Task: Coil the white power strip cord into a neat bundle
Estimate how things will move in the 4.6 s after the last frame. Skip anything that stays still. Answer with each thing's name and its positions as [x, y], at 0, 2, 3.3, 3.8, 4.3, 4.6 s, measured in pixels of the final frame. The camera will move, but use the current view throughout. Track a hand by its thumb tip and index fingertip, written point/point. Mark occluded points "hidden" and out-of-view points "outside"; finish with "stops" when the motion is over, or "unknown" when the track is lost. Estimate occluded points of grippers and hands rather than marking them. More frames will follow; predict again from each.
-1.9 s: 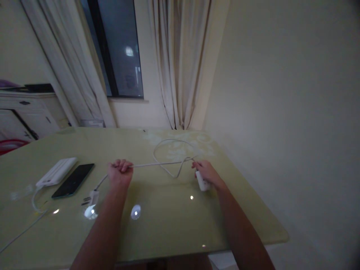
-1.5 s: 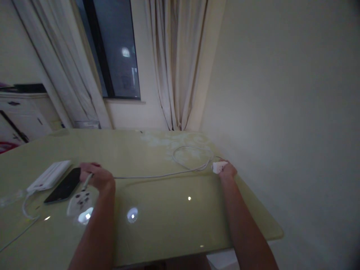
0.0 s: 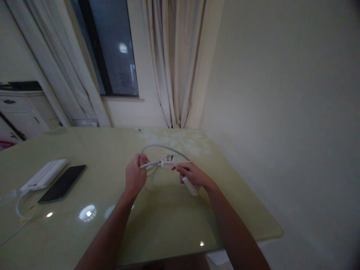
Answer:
white power strip with cord: [191, 187] [166, 178] [160, 170] [160, 175] [160, 168] [159, 169]
right hand: [178, 168]/[173, 171] [163, 154]/[165, 149] [175, 161]/[172, 154] [162, 168]/[161, 158] [170, 165]/[166, 160] [164, 171]/[160, 163]

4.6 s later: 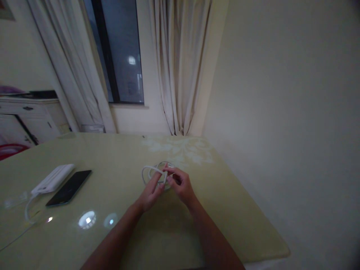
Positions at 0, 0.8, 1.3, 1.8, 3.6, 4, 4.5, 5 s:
white power strip with cord: [161, 178] [144, 201] [148, 215] [149, 191] outside [154, 187] [180, 200] [176, 197]
left hand: [164, 185]/[167, 169] [156, 172]/[154, 188] [156, 202]/[164, 194] [141, 162]/[137, 177] [109, 206]/[112, 208] [154, 166]/[155, 165] [174, 183]/[175, 180] [170, 186]/[170, 185]
right hand: [166, 180]/[162, 172] [183, 166]/[185, 177] [185, 165]/[185, 177] [156, 186]/[159, 183] [203, 150]/[205, 153] [181, 158]/[183, 164] [191, 162]/[193, 173] [172, 171]/[171, 179]

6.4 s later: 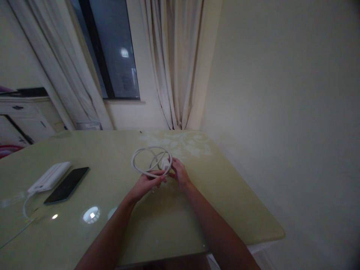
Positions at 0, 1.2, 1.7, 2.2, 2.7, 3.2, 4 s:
white power strip with cord: [165, 164] [162, 168] [166, 169] [157, 180] [169, 190] [164, 197] [168, 190]
left hand: [166, 177]/[168, 174] [146, 166]/[144, 170] [155, 167]/[155, 169] [143, 162]/[143, 158] [154, 164]/[156, 168] [153, 168]/[153, 162] [151, 169]/[151, 157]
right hand: [171, 162]/[168, 160] [168, 166]/[170, 162] [163, 174]/[166, 162] [163, 168]/[158, 172] [167, 170]/[164, 167] [165, 174]/[162, 172] [169, 170]/[167, 162]

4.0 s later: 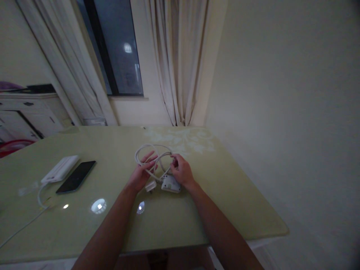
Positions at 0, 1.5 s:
white power strip with cord: [171, 184] [139, 161]
left hand: [155, 163]/[154, 152] [115, 160]/[107, 159]

